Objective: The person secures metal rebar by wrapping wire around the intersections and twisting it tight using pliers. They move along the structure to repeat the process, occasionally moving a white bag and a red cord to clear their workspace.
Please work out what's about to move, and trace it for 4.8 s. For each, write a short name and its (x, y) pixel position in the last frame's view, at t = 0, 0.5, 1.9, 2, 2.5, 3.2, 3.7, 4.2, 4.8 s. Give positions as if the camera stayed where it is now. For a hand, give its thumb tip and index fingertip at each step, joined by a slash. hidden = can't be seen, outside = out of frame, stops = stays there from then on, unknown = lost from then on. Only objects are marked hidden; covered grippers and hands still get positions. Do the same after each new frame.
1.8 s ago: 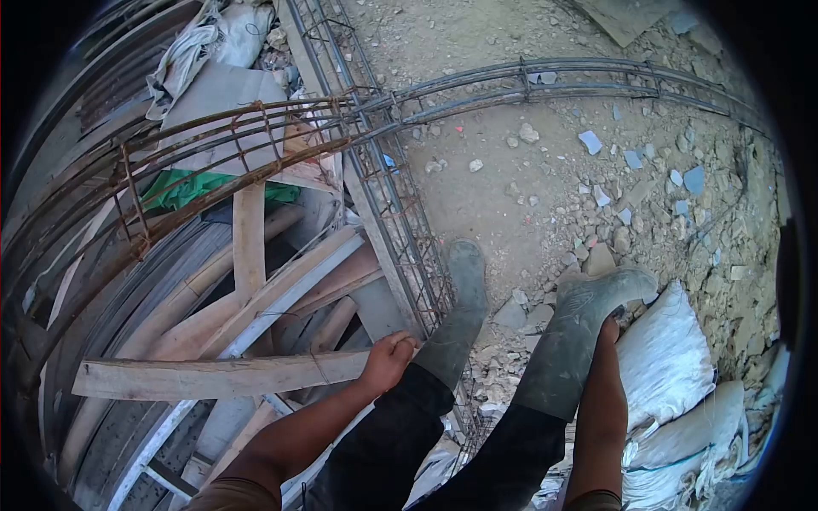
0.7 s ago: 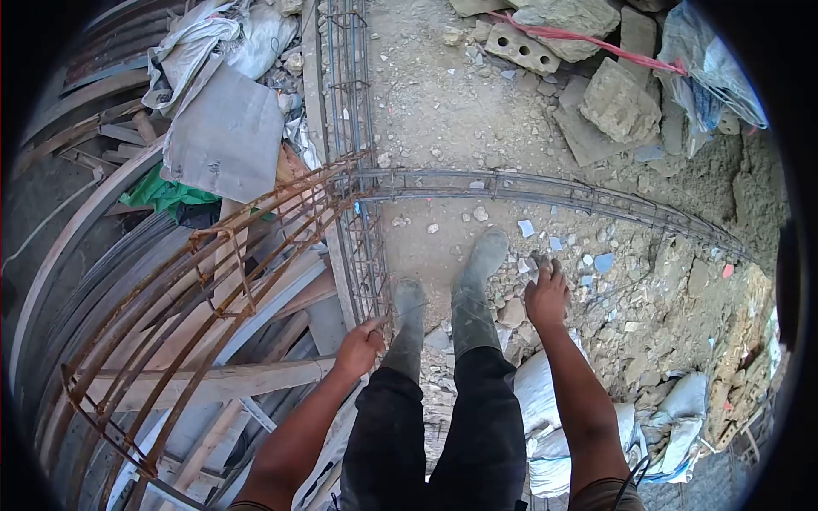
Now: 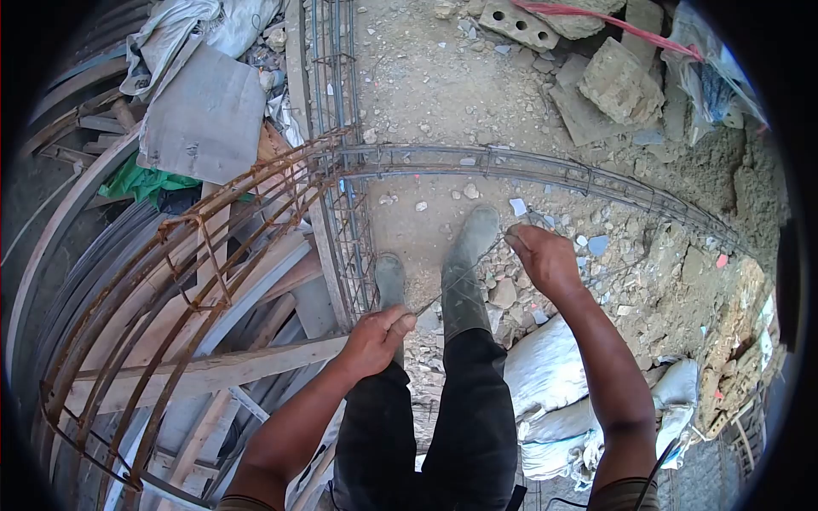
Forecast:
thin dark tie wire: (460, 275) (488, 347) (566, 393) (547, 387) (401, 340) (418, 298) (412, 240) (394, 200) (382, 183)
left hand: (412, 319)/(406, 324) (387, 341)/(381, 333) (552, 420)/(542, 414) (520, 416)/(515, 408) (388, 319)/(378, 327) (407, 278)/(396, 288) (394, 230)/(390, 219) (325, 193)/(328, 186) (338, 190)/(338, 176)
right hand: (475, 325)/(468, 318) (599, 355)/(603, 359) (517, 443)/(512, 443) (491, 449)/(496, 441) (418, 366)/(417, 355) (425, 320)/(426, 312) (412, 263)/(413, 255) (390, 211)/(393, 204) (383, 195)/(382, 188)

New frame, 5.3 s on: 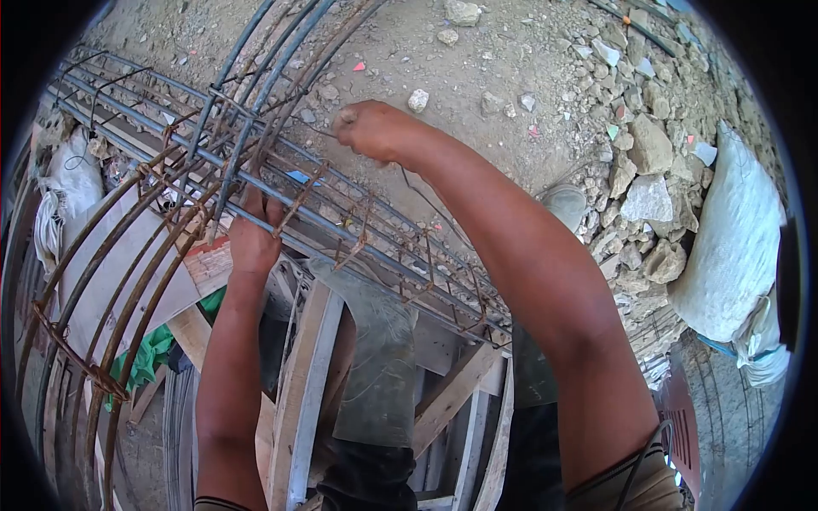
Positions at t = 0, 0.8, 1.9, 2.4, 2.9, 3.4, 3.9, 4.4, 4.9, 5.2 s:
black pliers with orange bands: (630, 15) (630, 15) (630, 15) (630, 15) (630, 15) (630, 15) (617, 9) (372, 91) (333, 103) (354, 118)
thin dark tie wire: (325, 132) (309, 104) (295, 145) (280, 140) (281, 146) (334, 151) (307, 142) (311, 129) (291, 148) (302, 142)
left hand: (279, 198)/(260, 174) (283, 196)/(258, 165) (284, 176)/(263, 145) (284, 180)/(269, 152) (281, 181)/(269, 148) (255, 219)/(251, 202) (367, 141)/(333, 134) (337, 147)/(320, 138) (323, 161)/(314, 148) (321, 164)/(314, 153)
right hand: (342, 143)/(342, 142) (323, 109)/(320, 102) (299, 140)/(300, 142) (301, 153)/(287, 131) (293, 144)/(300, 137) (501, 59)/(500, 30) (642, 29)/(638, 7) (402, 95)/(370, 78) (347, 93)/(324, 87) (363, 127)/(375, 114)

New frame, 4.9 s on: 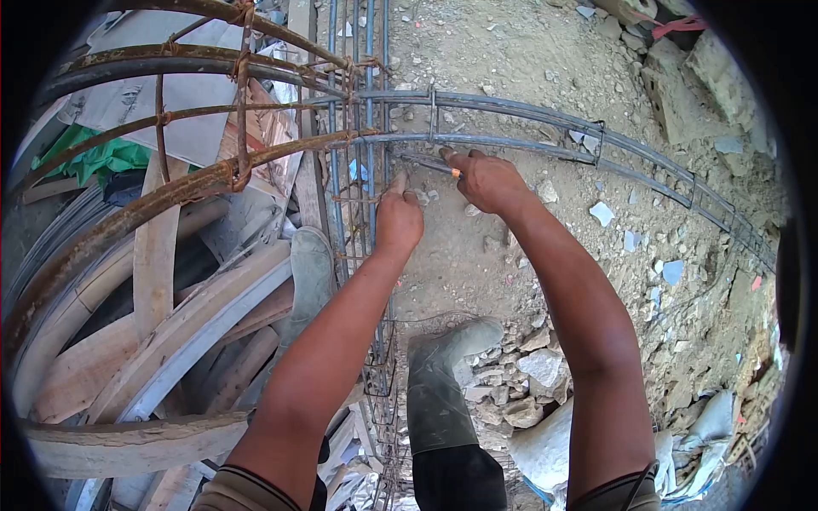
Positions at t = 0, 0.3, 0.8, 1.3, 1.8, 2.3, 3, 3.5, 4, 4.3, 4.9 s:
black pliers with orange bands: (445, 167) (439, 184) (431, 176) (432, 174) (432, 169) (427, 185) (436, 180) (460, 167) (452, 229) (511, 348) (594, 287)
thin dark tie wire: (397, 161) (403, 164) (395, 159) (394, 155) (398, 159) (407, 161) (413, 149) (414, 147) (420, 165) (494, 313) (554, 319)
left hand: (408, 191)/(404, 175) (406, 192)/(401, 177) (411, 192)/(385, 169) (409, 189)/(392, 162) (406, 187)/(413, 180) (401, 167)/(418, 173) (313, 187)/(320, 202) (339, 150)/(352, 147) (318, 188)/(317, 184) (496, 306)/(491, 287) (533, 340)/(506, 338)
right hand: (463, 176)/(452, 154) (443, 197)/(452, 195) (436, 203)/(431, 177) (441, 200)/(438, 168) (455, 199)/(456, 169) (444, 217)/(457, 203) (465, 213)/(467, 202) (489, 191)/(485, 168) (465, 254)/(473, 243) (541, 375)/(548, 354) (569, 340)/(565, 333)

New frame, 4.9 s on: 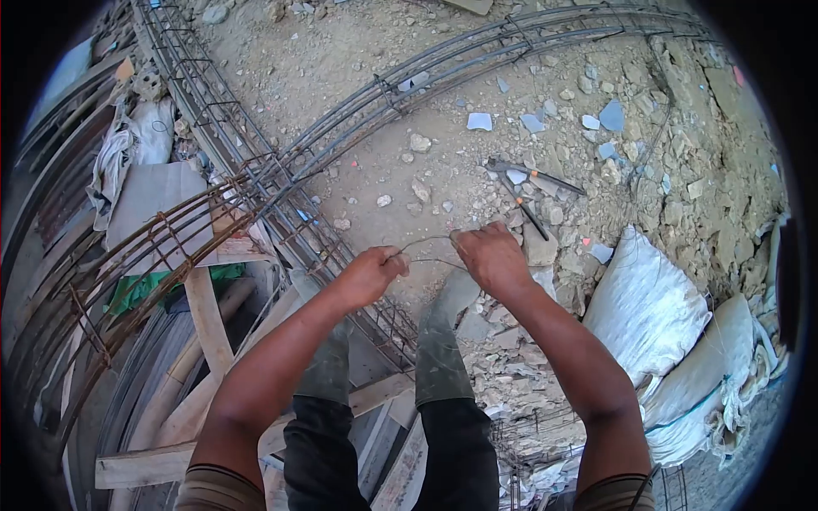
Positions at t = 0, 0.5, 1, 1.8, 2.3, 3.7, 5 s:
thin dark tie wire: (429, 239) (434, 260) (398, 261) (320, 178) (315, 182) (309, 188) (298, 193)
left hand: (408, 264)/(396, 274) (406, 269)/(394, 279) (381, 241)/(384, 255) (284, 220)/(283, 208) (290, 225)/(282, 209) (293, 219)/(287, 196) (294, 218)/(289, 194)
right hand: (460, 248)/(460, 244) (466, 289)/(471, 285) (401, 279)/(406, 276) (320, 191)/(328, 187) (314, 190)/(323, 189) (315, 194)/(317, 190) (299, 201)/(306, 196)

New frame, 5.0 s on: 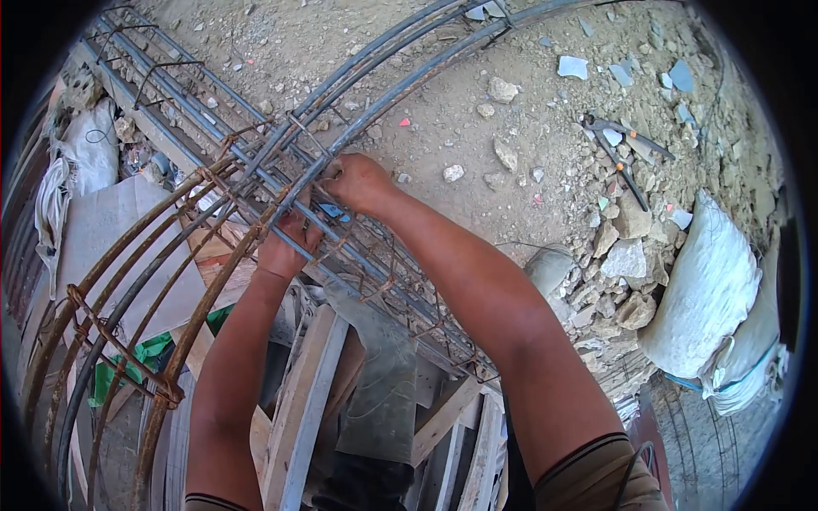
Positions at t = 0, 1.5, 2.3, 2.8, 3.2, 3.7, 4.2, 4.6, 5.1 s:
black pliers with orange bands: (625, 148) (375, 195) (379, 189) (367, 191) (363, 206) (367, 208) (368, 209) (359, 198) (372, 216)
thin dark tie wire: (320, 179) (341, 185) (342, 176) (335, 183) (333, 188) (339, 188) (338, 190) (332, 189) (327, 185)
left hand: (320, 218)/(306, 182) (319, 224)/(307, 200) (321, 227)/(309, 194) (322, 224)/(308, 193) (322, 227)/(307, 192) (323, 224)/(305, 189) (320, 224)/(303, 192) (321, 224)/(306, 183) (322, 225)/(308, 189)
right hand: (323, 190)/(330, 181) (389, 215)/(375, 182) (392, 213)/(378, 178) (387, 204)/(369, 177) (386, 217)/(369, 187) (375, 228)/(366, 192) (384, 226)/(379, 175) (384, 227)/(382, 187) (386, 245)/(374, 203)

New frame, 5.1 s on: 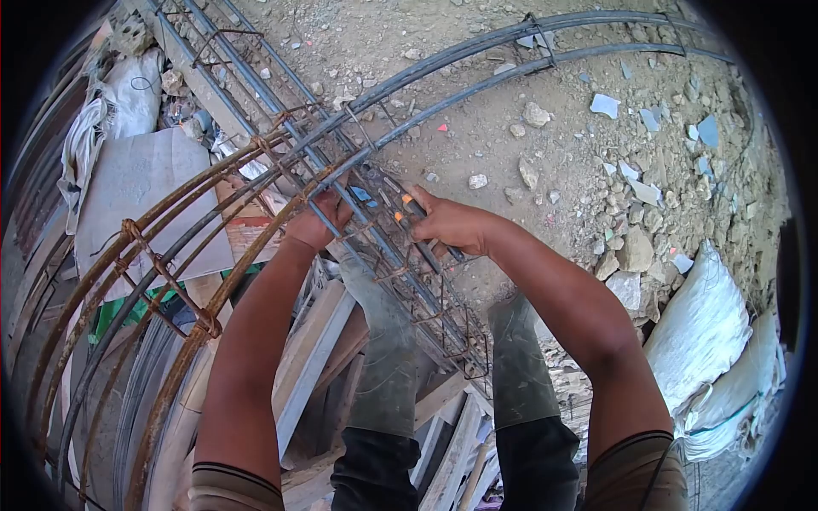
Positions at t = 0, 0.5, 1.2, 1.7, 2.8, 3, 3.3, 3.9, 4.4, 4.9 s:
black pliers with orange bands: (401, 207) (429, 187) (409, 190) (513, 161) (553, 137) stops
thin dark tie wire: (364, 171) (386, 162) (388, 152) hidden (365, 163) (363, 172) stops
right hand: (409, 235)/(403, 195) (446, 218)/(430, 177) (424, 217)/(422, 171) (513, 217)/(534, 186) (369, 167)/(373, 160) (364, 169)/(365, 169) (364, 166)/(367, 162) (365, 172)/(361, 167) (359, 173)/(363, 169) (359, 176)/(362, 169)

